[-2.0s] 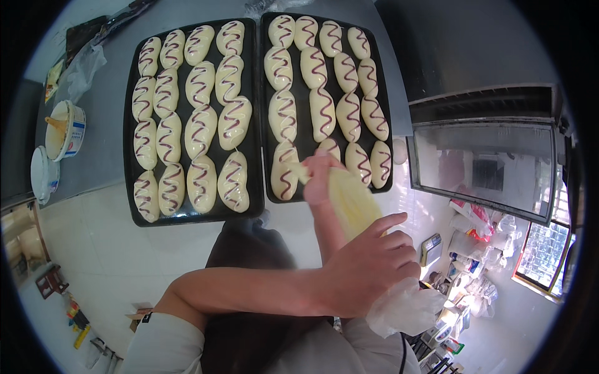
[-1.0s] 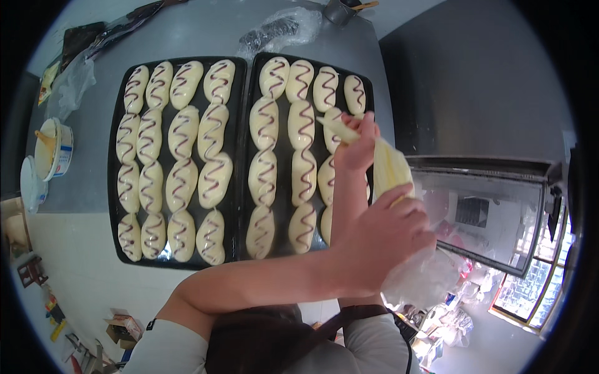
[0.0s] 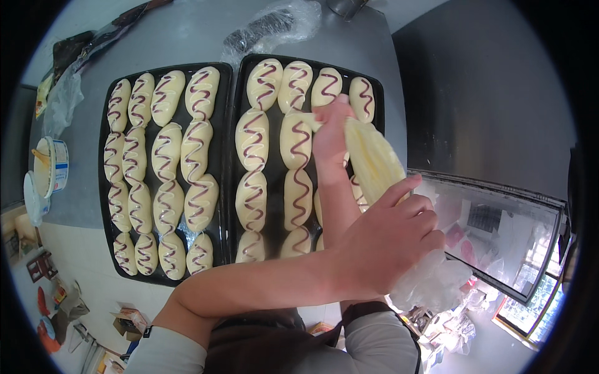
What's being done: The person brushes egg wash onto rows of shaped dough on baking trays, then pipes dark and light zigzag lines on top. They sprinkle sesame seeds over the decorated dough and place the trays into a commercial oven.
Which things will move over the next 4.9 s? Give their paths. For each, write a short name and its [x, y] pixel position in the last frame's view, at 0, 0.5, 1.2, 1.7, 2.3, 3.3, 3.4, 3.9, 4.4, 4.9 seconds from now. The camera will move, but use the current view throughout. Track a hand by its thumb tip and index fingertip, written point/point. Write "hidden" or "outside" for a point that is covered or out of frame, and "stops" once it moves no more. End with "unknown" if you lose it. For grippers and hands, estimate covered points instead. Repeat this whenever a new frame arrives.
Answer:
piping bag of pale yellow cream: [377, 168] [380, 233] [355, 308] [356, 328] [404, 278] [416, 153] [408, 164] [415, 215] [395, 267] [386, 302]
left hand: [433, 263]/[427, 248] [413, 324]/[405, 314] outside/[374, 369] outside [409, 355]/[412, 345] [450, 235]/[448, 223] [451, 246]/[449, 234] [442, 298]/[438, 289] [420, 338]/[419, 332] [399, 362]/[407, 356]
right hand: [342, 99]/[326, 119] [347, 155]/[332, 171] [337, 227]/[321, 242] [331, 262]/[318, 273] [395, 204]/[382, 217] [382, 92]/[365, 110] [374, 99]/[359, 120] [387, 150]/[372, 167] [371, 196]/[356, 214] [370, 235]/[356, 248]

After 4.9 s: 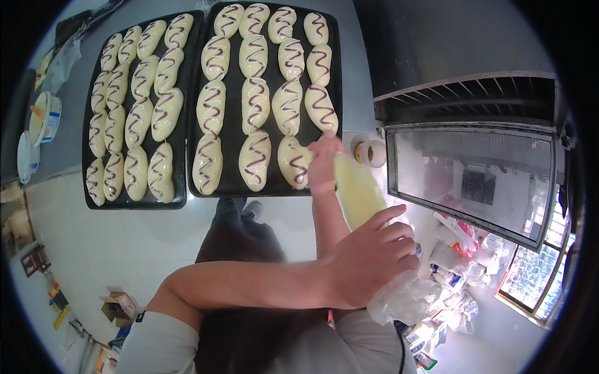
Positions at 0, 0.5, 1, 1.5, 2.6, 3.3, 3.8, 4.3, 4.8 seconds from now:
piping bag of pale yellow cream: [360, 196] [368, 224] [399, 144] [369, 35] [384, 100] [392, 159] [385, 202] [385, 225] [376, 173]
left hand: [396, 284]/[404, 270] [396, 310]/[407, 298] [447, 222]/[452, 196] [402, 46]/[399, 33] [441, 146]/[435, 132] [425, 228]/[443, 216] [426, 266]/[437, 260] [418, 297]/[429, 287] [403, 233]/[399, 198]
right hand: [333, 133]/[320, 150] [336, 168]/[322, 183] [367, 92]/[365, 106] outside/[341, 7] [355, 49]/[342, 63] [358, 103]/[347, 117] [352, 138]/[345, 159] [350, 172]/[343, 185] [334, 193]/[331, 191]

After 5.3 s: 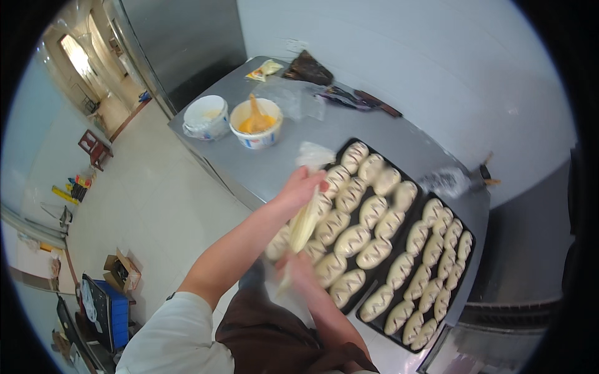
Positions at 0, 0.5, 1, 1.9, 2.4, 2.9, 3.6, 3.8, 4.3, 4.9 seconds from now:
piping bag of pale yellow cream: [305, 217] [311, 123] stops
white tub of sesame seeds: [207, 118] [208, 119] [201, 158] [367, 349] [406, 315] [392, 280] [357, 282] [346, 286] [322, 304] [309, 296]
left hand: [325, 172]/[321, 176] [209, 129]/[208, 138] [175, 171]/[173, 169] [347, 340]/[342, 331] [381, 310]/[380, 300] [376, 291]/[364, 276] [342, 305]/[326, 291] [332, 314]/[314, 299] [310, 335]/[291, 320] [278, 325]/[270, 310]
right hand: [289, 248]/[285, 255] [303, 192]/[312, 188] [256, 186]/[254, 180] [341, 351]/[342, 347] [436, 345]/[435, 342] [444, 334]/[441, 332] [458, 273]/[457, 272] [465, 253]/[464, 251] [458, 231]/[456, 231] [439, 287]/[437, 285]

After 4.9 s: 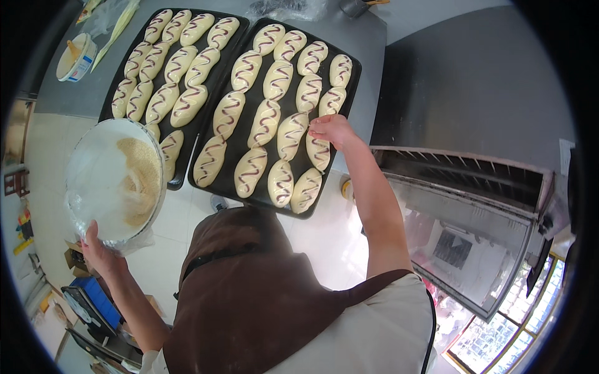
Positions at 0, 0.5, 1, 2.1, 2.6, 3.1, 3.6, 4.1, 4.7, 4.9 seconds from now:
white tub of sesame seeds: [115, 182] [109, 199] [108, 196] [85, 201] [78, 196] [77, 201] [69, 187] [55, 172] [55, 161] [57, 158]
left hand: [90, 224]/[90, 212] [88, 235]/[87, 225] [86, 234]/[85, 223] [68, 238]/[72, 229] [62, 231]/[64, 220] [62, 233]/[63, 225] [53, 217]/[56, 209] [38, 199]/[43, 195] [38, 188]/[41, 182] [40, 183]/[42, 179]
right hand: [311, 126]/[311, 124] [275, 173]/[276, 171] [281, 119]/[284, 119] [274, 57]/[274, 58] [250, 113]/[251, 110] [186, 154]/[189, 150] [216, 83]/[223, 79] [254, 29]/[257, 27] [203, 61]/[208, 60] [189, 91]/[193, 89]

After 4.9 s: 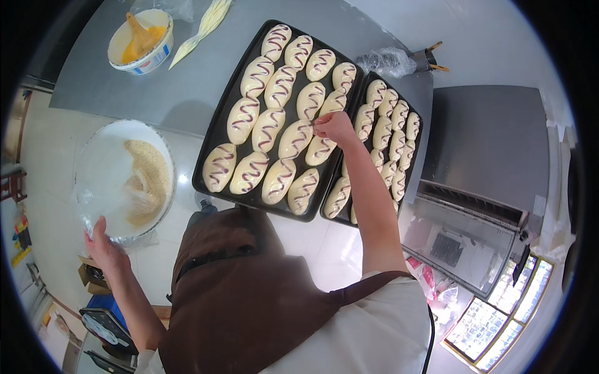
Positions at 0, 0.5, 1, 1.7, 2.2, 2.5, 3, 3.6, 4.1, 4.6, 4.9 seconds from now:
white tub of sesame seeds: [124, 181] [132, 200] [137, 181] [164, 123] [155, 109] [128, 126] [119, 136] [108, 154] [105, 159] [83, 110] [85, 80]
left hand: [97, 219]/[94, 210] [109, 220]/[105, 210] [115, 206]/[111, 198] [143, 149]/[137, 149] [128, 142]/[124, 139] [102, 163]/[98, 156] [95, 174]/[92, 166] [91, 178]/[90, 172] [93, 176]/[91, 174] [64, 125]/[70, 119] [72, 93]/[80, 90]
right hand: [314, 128]/[314, 126] [269, 178]/[269, 171] [292, 103]/[292, 99] [198, 150]/[198, 150] [295, 62]/[297, 60] [314, 49]/[315, 50] [278, 72]/[280, 70] [243, 158]/[245, 153] [132, 169]/[128, 165] [110, 128]/[111, 122] [239, 163]/[244, 163]

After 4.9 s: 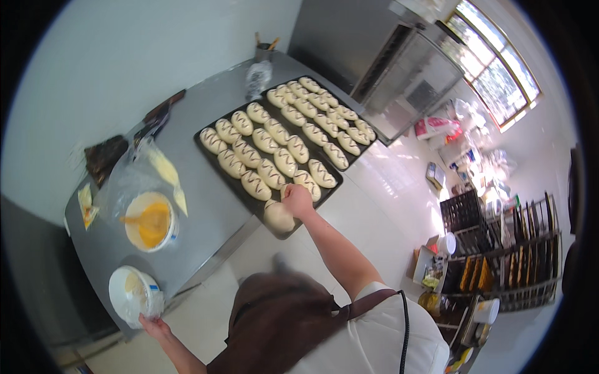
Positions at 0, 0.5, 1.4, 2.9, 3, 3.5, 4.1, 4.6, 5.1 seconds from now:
white tub of sesame seeds: [136, 295] [132, 283] hidden hidden hidden hidden hidden hidden hidden
left hand: [137, 313]/[140, 307] [153, 302]/[153, 302] [387, 154]/[382, 150] [413, 100]/[413, 101] [413, 97]/[412, 98] [421, 101]/[422, 102] [422, 94]/[422, 95] stops
right hand: [283, 201]/[284, 198] [307, 209]/[310, 210] [393, 208]/[393, 210] [444, 98]/[444, 98] [441, 88]/[440, 88] [429, 54]/[431, 53] [432, 53]/[432, 52] [438, 43]/[438, 43] [438, 43]/[438, 43]

